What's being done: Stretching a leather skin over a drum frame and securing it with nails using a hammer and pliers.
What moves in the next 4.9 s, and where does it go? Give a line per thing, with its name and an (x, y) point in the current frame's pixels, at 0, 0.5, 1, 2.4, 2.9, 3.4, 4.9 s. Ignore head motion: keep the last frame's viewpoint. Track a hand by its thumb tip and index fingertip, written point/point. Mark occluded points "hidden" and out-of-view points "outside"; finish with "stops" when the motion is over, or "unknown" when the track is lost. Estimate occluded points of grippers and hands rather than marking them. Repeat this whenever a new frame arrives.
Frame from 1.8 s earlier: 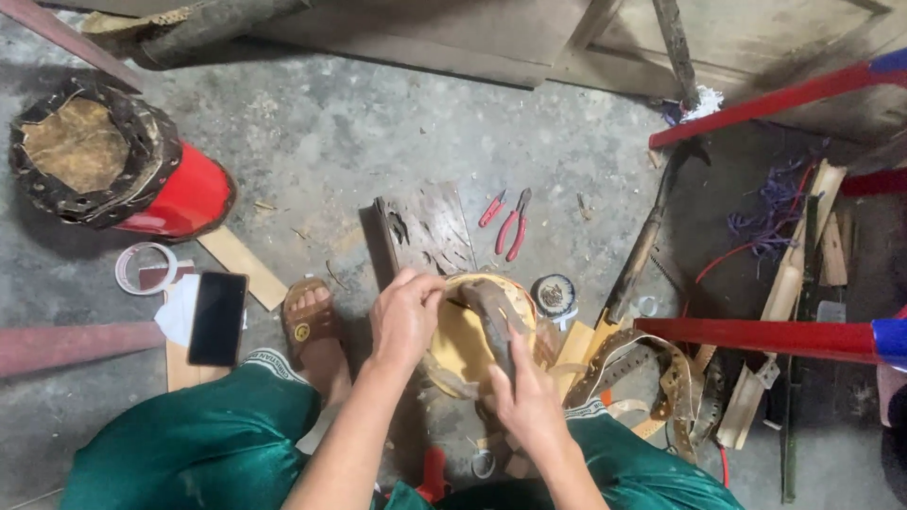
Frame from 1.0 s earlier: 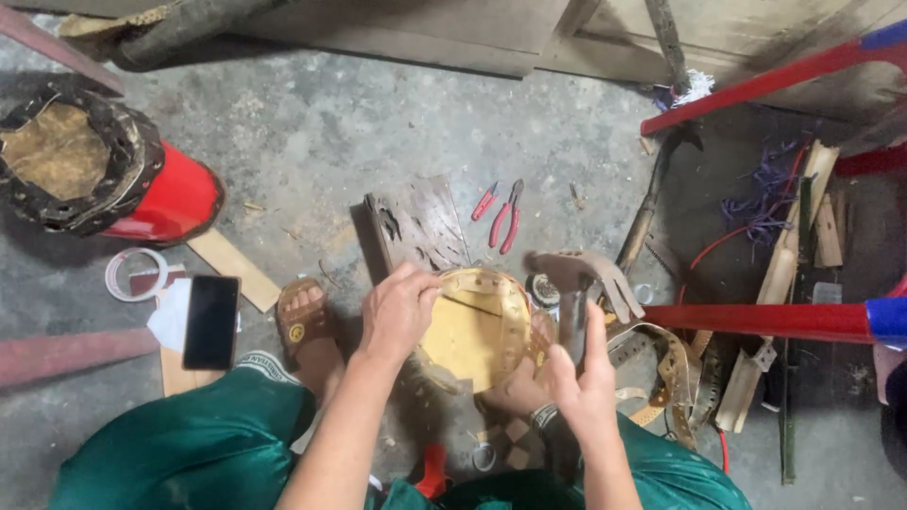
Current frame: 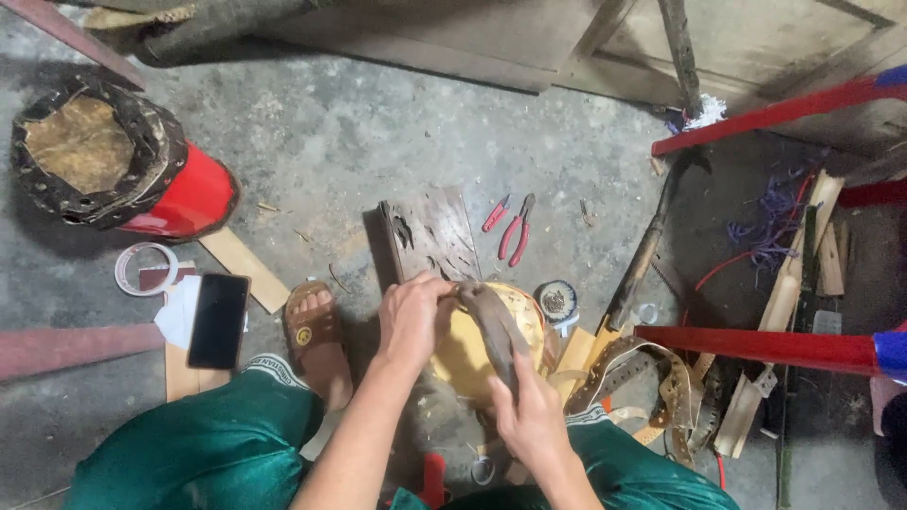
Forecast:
claw hammer: (500, 343) (509, 346) (514, 338) (517, 340) (517, 348) (498, 346) (519, 338)
left hand: (450, 301)/(460, 294) (449, 300)/(460, 298) (448, 293)/(456, 300) (449, 304)/(451, 300) (444, 308)/(444, 303) (445, 307)/(450, 308) (448, 295)/(453, 295)
right hand: (497, 383)/(513, 343) (498, 385)/(518, 343) (508, 380)/(530, 331) (511, 382)/(530, 330) (514, 391)/(531, 341) (503, 399)/(513, 341) (516, 376)/(533, 319)

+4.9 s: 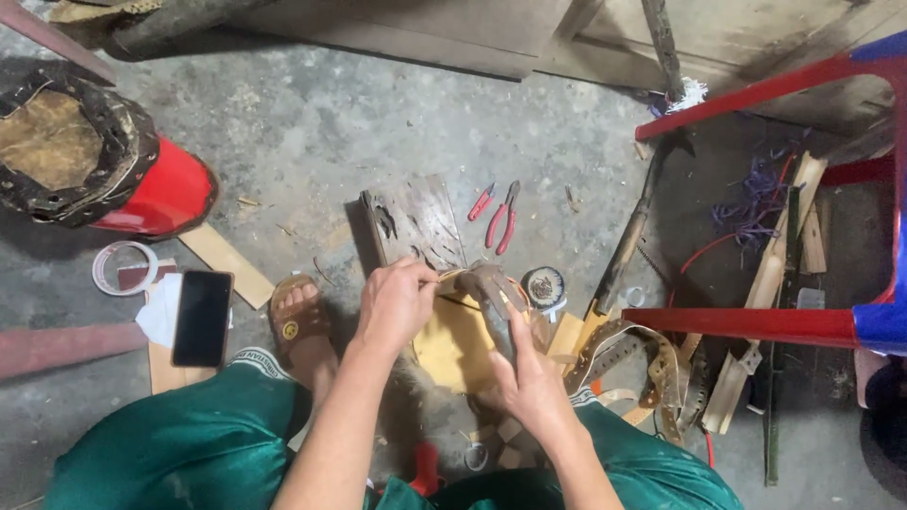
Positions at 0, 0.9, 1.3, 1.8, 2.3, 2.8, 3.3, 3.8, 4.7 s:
perforated leather strip: (513, 296) (509, 290) (450, 277) (445, 275) (510, 294) (452, 278) (447, 275) (510, 292) (507, 296)
right hand: (499, 362)/(513, 305) (491, 366)/(505, 312) (500, 368)/(515, 317) (500, 372)/(518, 326) (495, 367)/(512, 319) (502, 371)/(519, 316) (502, 375)/(520, 321) (493, 365)/(507, 311) (490, 368)/(507, 319)

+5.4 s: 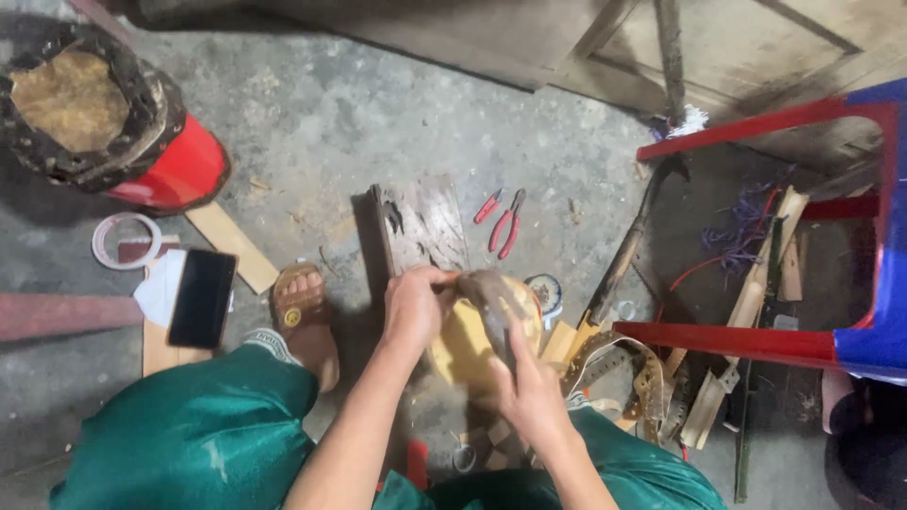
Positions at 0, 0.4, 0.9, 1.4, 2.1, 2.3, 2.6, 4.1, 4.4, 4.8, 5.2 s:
claw hammer: (497, 327) (499, 333) (517, 335) (495, 328) (567, 279) (556, 268) (546, 271) (544, 311) (552, 318) (552, 315) (548, 308)
perforated leather strip: (522, 299) (521, 300) (467, 285) (522, 302) (515, 286) (517, 283) (517, 289) (488, 282) (492, 283) (504, 290) (505, 288)
left hand: (448, 297)/(455, 287) (445, 293)/(450, 285) (449, 302)/(453, 287) (448, 310)/(453, 284) (456, 368)/(442, 278) (443, 382)/(450, 287) (446, 382)/(449, 284) (443, 356)/(462, 289) (446, 336)/(464, 291) (447, 339)/(465, 294) (445, 344)/(466, 294)
right hand: (505, 373)/(521, 322) (501, 370)/(516, 313) (513, 376)/(532, 321) (498, 369)/(516, 318) (543, 296)/(579, 253) (536, 284)/(564, 239) (533, 293)/(552, 248) (535, 348)/(546, 306) (545, 356)/(560, 316) (553, 358)/(566, 299) (550, 352)/(562, 295)

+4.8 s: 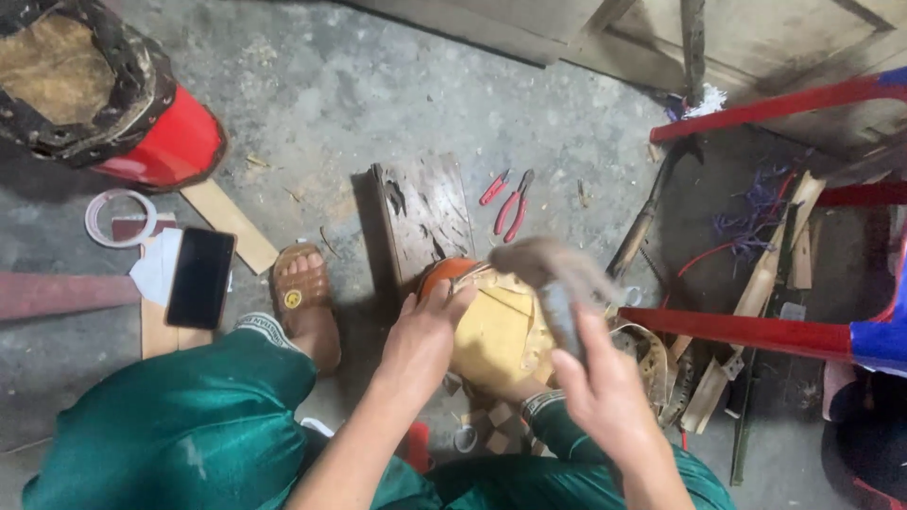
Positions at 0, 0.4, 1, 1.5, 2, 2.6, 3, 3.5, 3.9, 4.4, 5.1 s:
claw hammer: (561, 315) (557, 307) (538, 308) (535, 321) (593, 338) (549, 342) (577, 339) (534, 290) (554, 278) (587, 281) (538, 294)
small drum with yellow skin: (493, 327) (493, 325) (497, 326) (497, 338) (513, 342) (500, 331) (497, 311) (467, 299) (467, 299) (471, 304) (467, 318)
perforated leather strip: (510, 285) (511, 282) (482, 278) (482, 295) (551, 310) (552, 308) (537, 288) (499, 265) (506, 272) (512, 278) (501, 289)
left hand: (449, 334)/(468, 288) (447, 339)/(470, 288) (450, 346)/(471, 300) (450, 351)/(471, 302) (462, 360)/(469, 286) (474, 313)/(462, 274) (467, 287)/(465, 231) (449, 263)/(450, 238) (451, 257)/(451, 240) (454, 259)/(449, 241) (453, 268)/(451, 250)
right hand: (560, 360)/(576, 299) (557, 355)/(572, 294) (548, 348)/(559, 289) (538, 360)/(555, 306) (582, 369)/(611, 314) (552, 323)/(559, 307) (562, 340)/(583, 314) (525, 323)/(545, 272) (549, 312)/(562, 248) (572, 316)/(597, 249) (537, 330)/(553, 271)

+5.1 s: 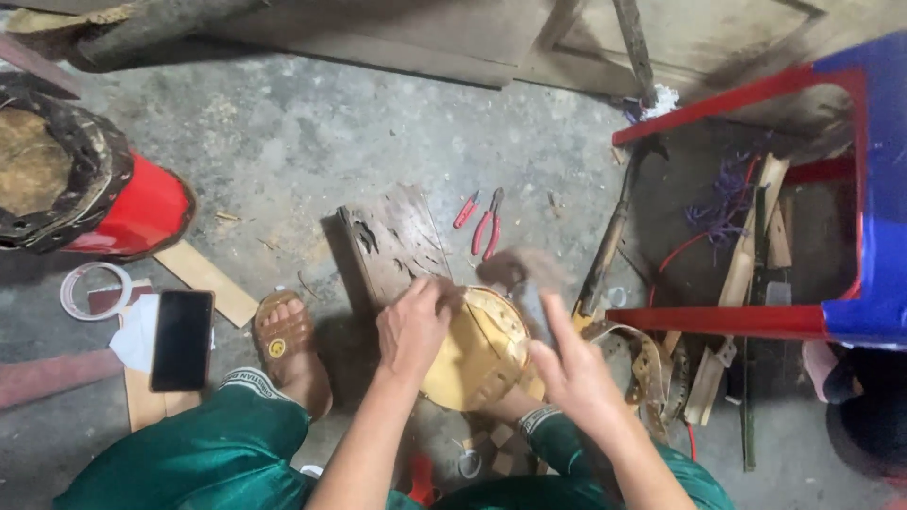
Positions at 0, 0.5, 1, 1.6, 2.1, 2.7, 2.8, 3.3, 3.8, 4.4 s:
claw hammer: (539, 317) (558, 337) (534, 338) (509, 338) (536, 341) (543, 313) (554, 298) (559, 280) (540, 302) (540, 310)
small drum with yellow skin: (473, 348) (481, 335) (478, 323) (467, 320) (483, 328) (478, 334) (478, 331) (480, 330) (480, 335) (480, 338)
perforated leather strip: (503, 315) (503, 305) (498, 301) (488, 294) (492, 297) (495, 341) (506, 307) (511, 304) (502, 316) (501, 314)
left hand: (454, 301)/(449, 284) (438, 313)/(396, 289) (472, 306)/(427, 279) (495, 326)/(479, 257) (487, 296)/(473, 261) (467, 288)/(468, 271) (465, 287)/(466, 271) (468, 286)/(468, 271) (467, 286)/(471, 270) (473, 286)/(474, 277)
right hand: (542, 353)/(550, 293) (552, 325)/(575, 302) (541, 323)/(546, 301) (506, 330)/(523, 306) (540, 330)/(552, 307) (541, 338)/(542, 278) (552, 328)/(556, 266) (557, 309)/(560, 254) (541, 321)/(543, 267) (544, 333)/(551, 280)

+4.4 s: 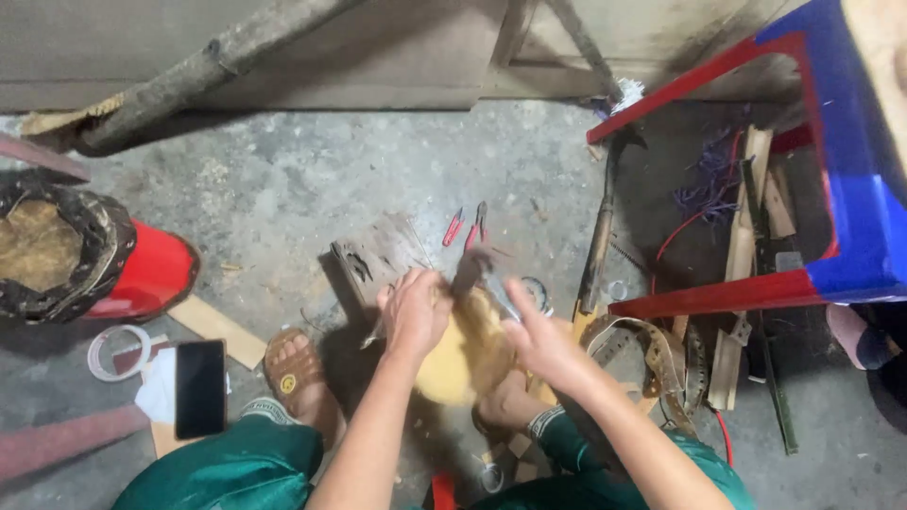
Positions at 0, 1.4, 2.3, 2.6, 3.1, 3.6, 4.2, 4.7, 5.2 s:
claw hammer: (507, 309) (514, 406) stops
small drum with yellow skin: (461, 346) (464, 335) (471, 342) (480, 344) (475, 337) (477, 333) stops
perforated leather strip: (489, 320) (472, 304) (456, 289) (449, 292) (441, 294) (440, 293) (442, 290) (441, 288) (477, 286)
left hand: (445, 298)/(446, 289) (429, 364)/(405, 323) (448, 287)/(442, 303) (464, 293)/(442, 291) (433, 314)/(426, 316) (432, 332)/(423, 327) (428, 332)/(435, 320) (430, 361)/(428, 322) (434, 370)/(430, 329)
right hand: (509, 330)/(511, 279) (536, 327)/(533, 313) (493, 308)/(494, 271) (491, 307)/(477, 284) (489, 301)/(471, 288) (491, 298)/(472, 284) (489, 297)/(468, 283) (491, 294)/(470, 280) (448, 355)/(450, 353)

